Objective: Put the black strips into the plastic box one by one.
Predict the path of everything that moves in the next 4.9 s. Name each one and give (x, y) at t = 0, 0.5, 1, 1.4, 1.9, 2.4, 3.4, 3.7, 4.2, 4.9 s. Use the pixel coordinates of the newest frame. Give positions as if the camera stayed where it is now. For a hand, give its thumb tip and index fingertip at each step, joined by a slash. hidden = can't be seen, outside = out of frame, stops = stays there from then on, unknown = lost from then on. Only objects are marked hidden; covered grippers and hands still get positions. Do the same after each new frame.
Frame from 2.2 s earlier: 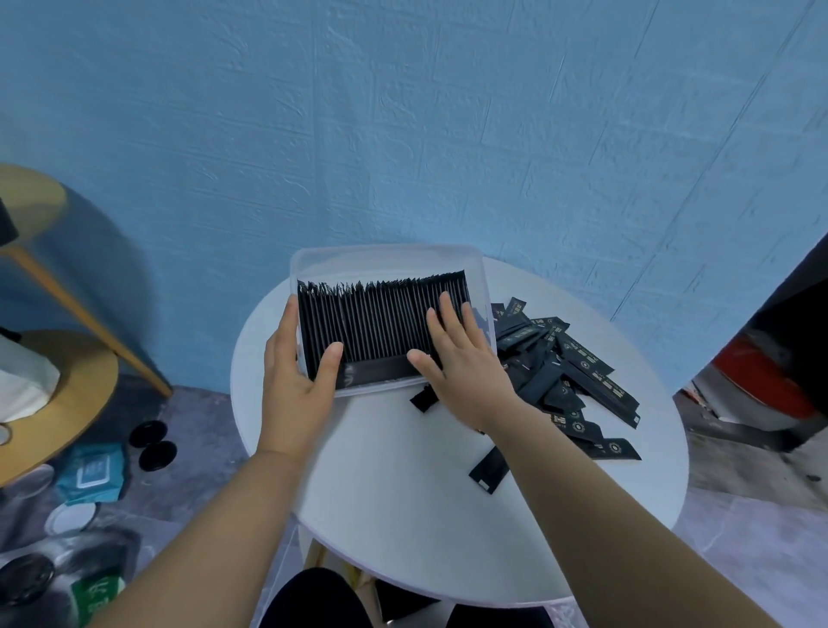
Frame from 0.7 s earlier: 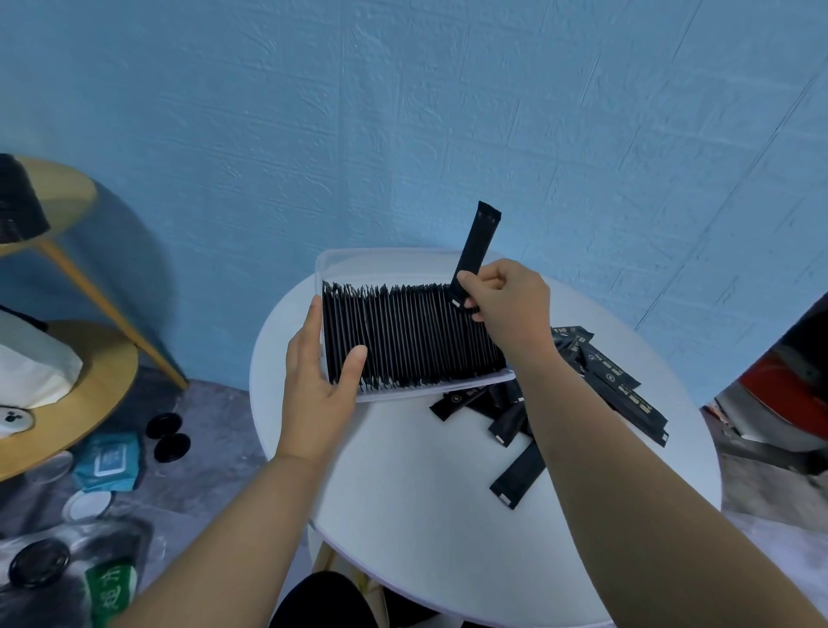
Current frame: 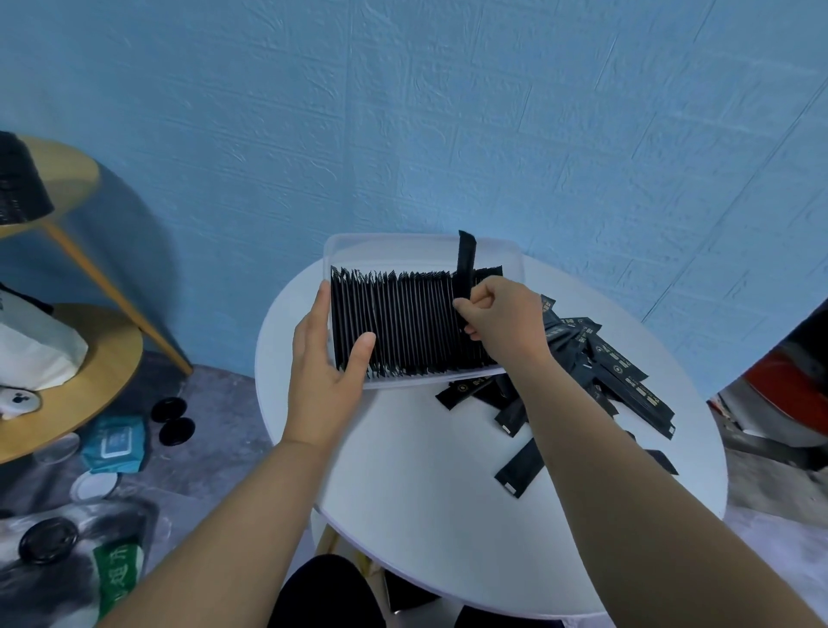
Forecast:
black strip packet: (464, 278) (460, 301) (458, 314) hidden hidden hidden hidden hidden hidden hidden
bunch of black strips: hidden hidden hidden hidden hidden hidden (569, 481) (561, 472) (530, 504) (484, 426)
left hand: (372, 330)/(324, 280) (370, 333)/(325, 281) (372, 336)/(328, 281) (378, 335)/(330, 282) (382, 336)/(331, 282) (356, 325)/(323, 280) stops
right hand: (459, 297)/(470, 309) (456, 306)/(469, 317) (456, 308)/(465, 320) (460, 294)/(465, 260) (460, 296)/(451, 267) (545, 381)/(543, 356) (590, 492)/(589, 458) (559, 479)/(550, 452) (521, 531)/(503, 482) (472, 453)/(464, 406)

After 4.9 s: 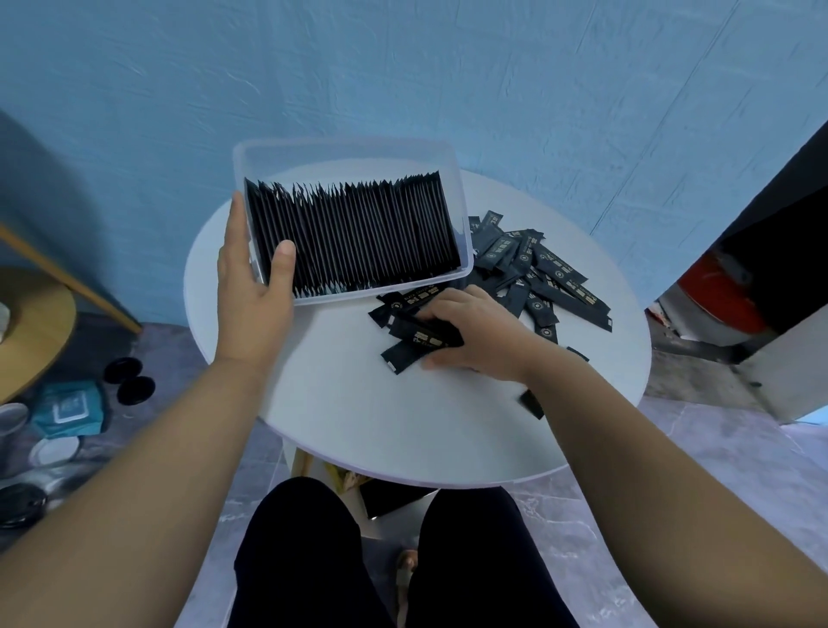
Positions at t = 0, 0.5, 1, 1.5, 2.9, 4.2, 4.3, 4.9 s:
clear plastic box: (353, 220) (354, 221) (360, 212) (358, 212) (361, 221) (364, 233) stops
bunch of black strips: (428, 333) (404, 264) (306, 226) (276, 232) (275, 246) hidden hidden hidden
bunch of black strips: hidden hidden (565, 371) (565, 371) (565, 371) (543, 390) (544, 395) (521, 350)
left hand: (285, 237)/(233, 191) (275, 235)/(238, 190) (272, 228)/(237, 184) (266, 236)/(240, 189) (274, 218)/(225, 160) (281, 236)/(234, 184) stops
right hand: (417, 359)/(408, 317) (379, 270)/(390, 267) (281, 204)/(297, 192) (274, 237)/(290, 223) (287, 296)/(288, 278) (534, 343)/(553, 360) (520, 352)/(544, 365) (491, 306)/(506, 304)

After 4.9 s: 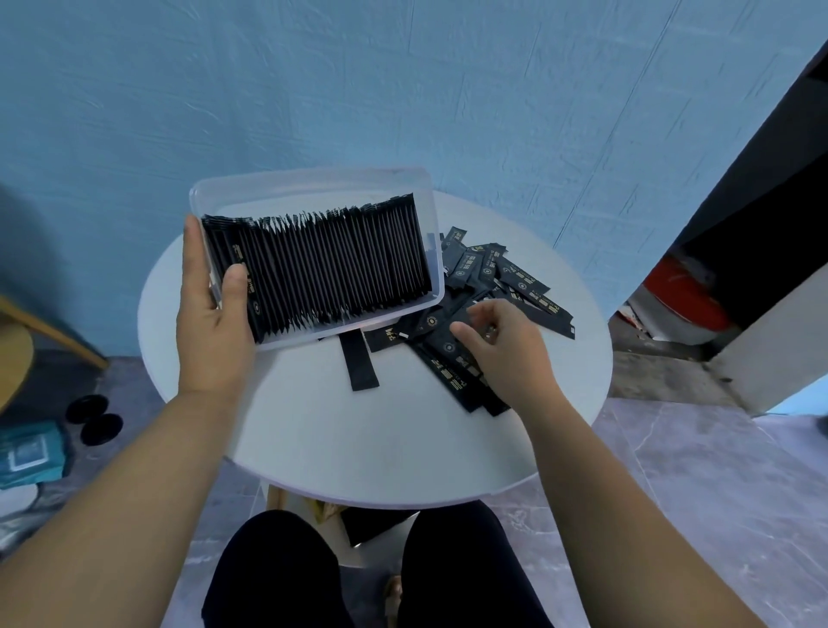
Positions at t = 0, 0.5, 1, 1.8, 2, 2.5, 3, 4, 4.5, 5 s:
bunch of black strips: (476, 363) (453, 374) (414, 352) (379, 327) (327, 258) (250, 259) (253, 265) (247, 254) (236, 262) (214, 254)
right hand: (451, 321)/(467, 318) (430, 393)/(457, 367) (407, 374)/(408, 363) (382, 344)/(379, 343) (340, 268)/(331, 265) (266, 272)/(271, 270) (256, 278)/(260, 279) (281, 270)/(291, 251) (271, 289)/(268, 256) (260, 272)/(242, 181)

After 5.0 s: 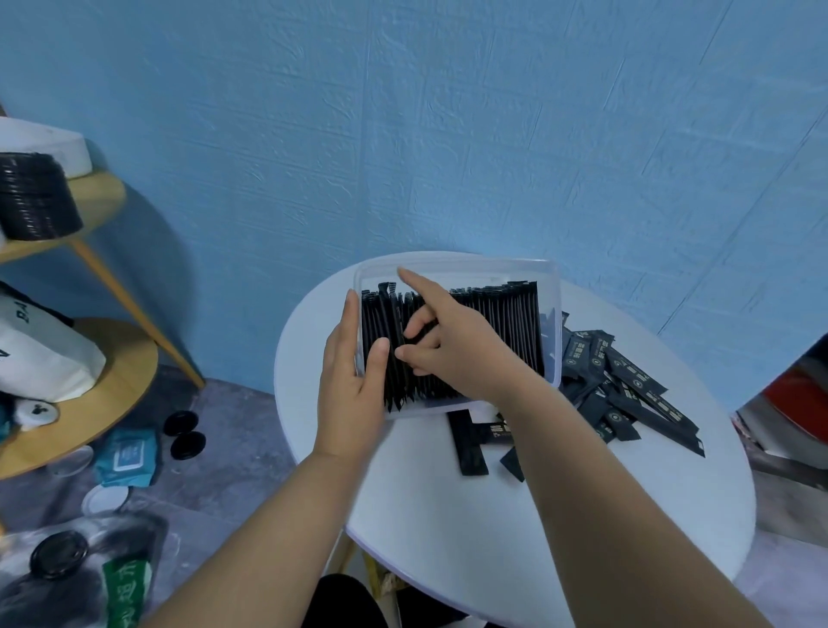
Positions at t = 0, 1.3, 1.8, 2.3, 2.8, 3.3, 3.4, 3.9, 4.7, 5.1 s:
bunch of black strips: (395, 342) (391, 360) hidden hidden hidden hidden hidden hidden hidden hidden
bunch of black strips: hidden hidden hidden hidden hidden hidden hidden (609, 445) (601, 431) (584, 452)
left hand: (383, 337)/(353, 288) (374, 314)/(350, 268) (396, 296)/(366, 258) (393, 298)/(358, 253) (405, 306)/(361, 248) (398, 309)/(356, 253) stops
right hand: (397, 346)/(396, 264) (391, 376)/(394, 361) (392, 376)/(400, 358) (390, 388)/(398, 350) (392, 383)/(396, 350) (618, 397)/(636, 384) (614, 411)/(627, 390) (601, 466)/(609, 411) (589, 444)/(593, 433) (556, 461)/(572, 457)

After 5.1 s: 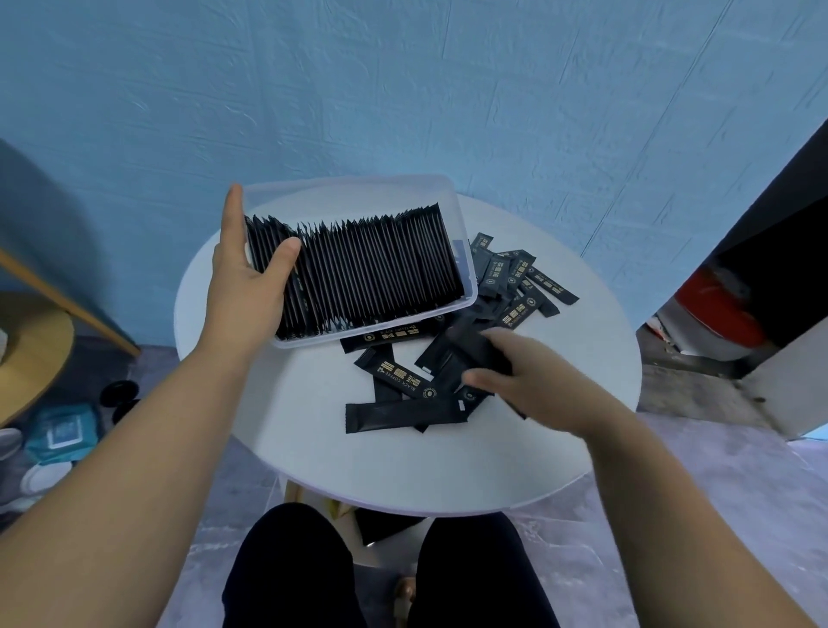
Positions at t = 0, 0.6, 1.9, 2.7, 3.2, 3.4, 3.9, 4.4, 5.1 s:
bunch of black strips: (483, 357) (391, 386) (340, 249) (328, 276) hidden hidden hidden hidden hidden
left hand: (290, 235)/(232, 179) (290, 236)/(232, 179) (296, 238)/(234, 178) (298, 235)/(239, 177) (318, 250)/(239, 181) (320, 247)/(245, 182) (338, 254)/(256, 173) (333, 249)/(251, 174) (325, 247)/(243, 175)
right hand: (459, 369)/(472, 363) (380, 404)/(378, 375) (311, 245)/(350, 208) (315, 291)/(331, 238) (319, 301)/(322, 265) (319, 306)/(327, 281) (310, 313)/(326, 283) (335, 315)/(335, 292) (475, 387)/(472, 345)

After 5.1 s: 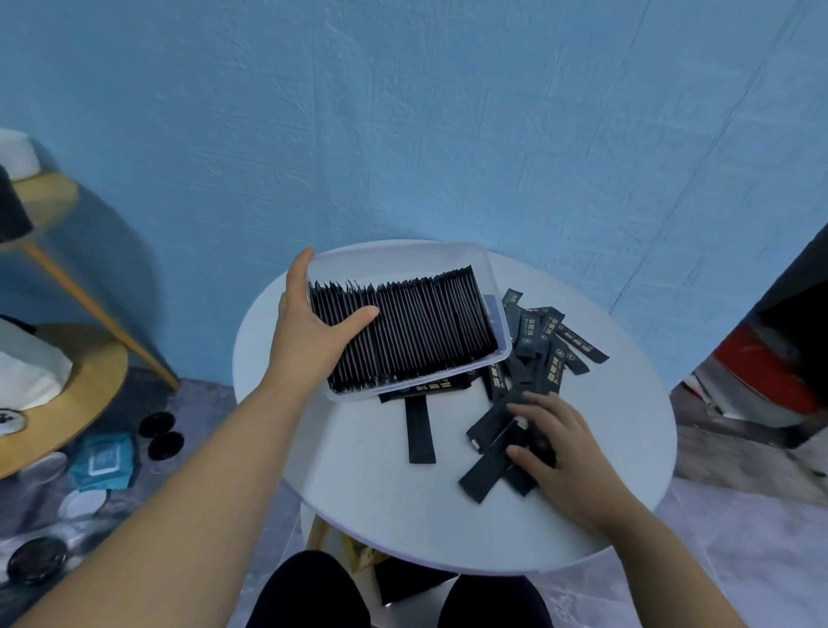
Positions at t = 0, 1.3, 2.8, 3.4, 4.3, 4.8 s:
bunch of black strips: (537, 443) (575, 434) (468, 424) (458, 426) (453, 395) (421, 290)
right hand: (506, 443)/(504, 401) (574, 431)/(576, 418) (462, 440)/(453, 395) (457, 443)/(449, 411) (431, 402)/(434, 399) (396, 301)/(399, 283)

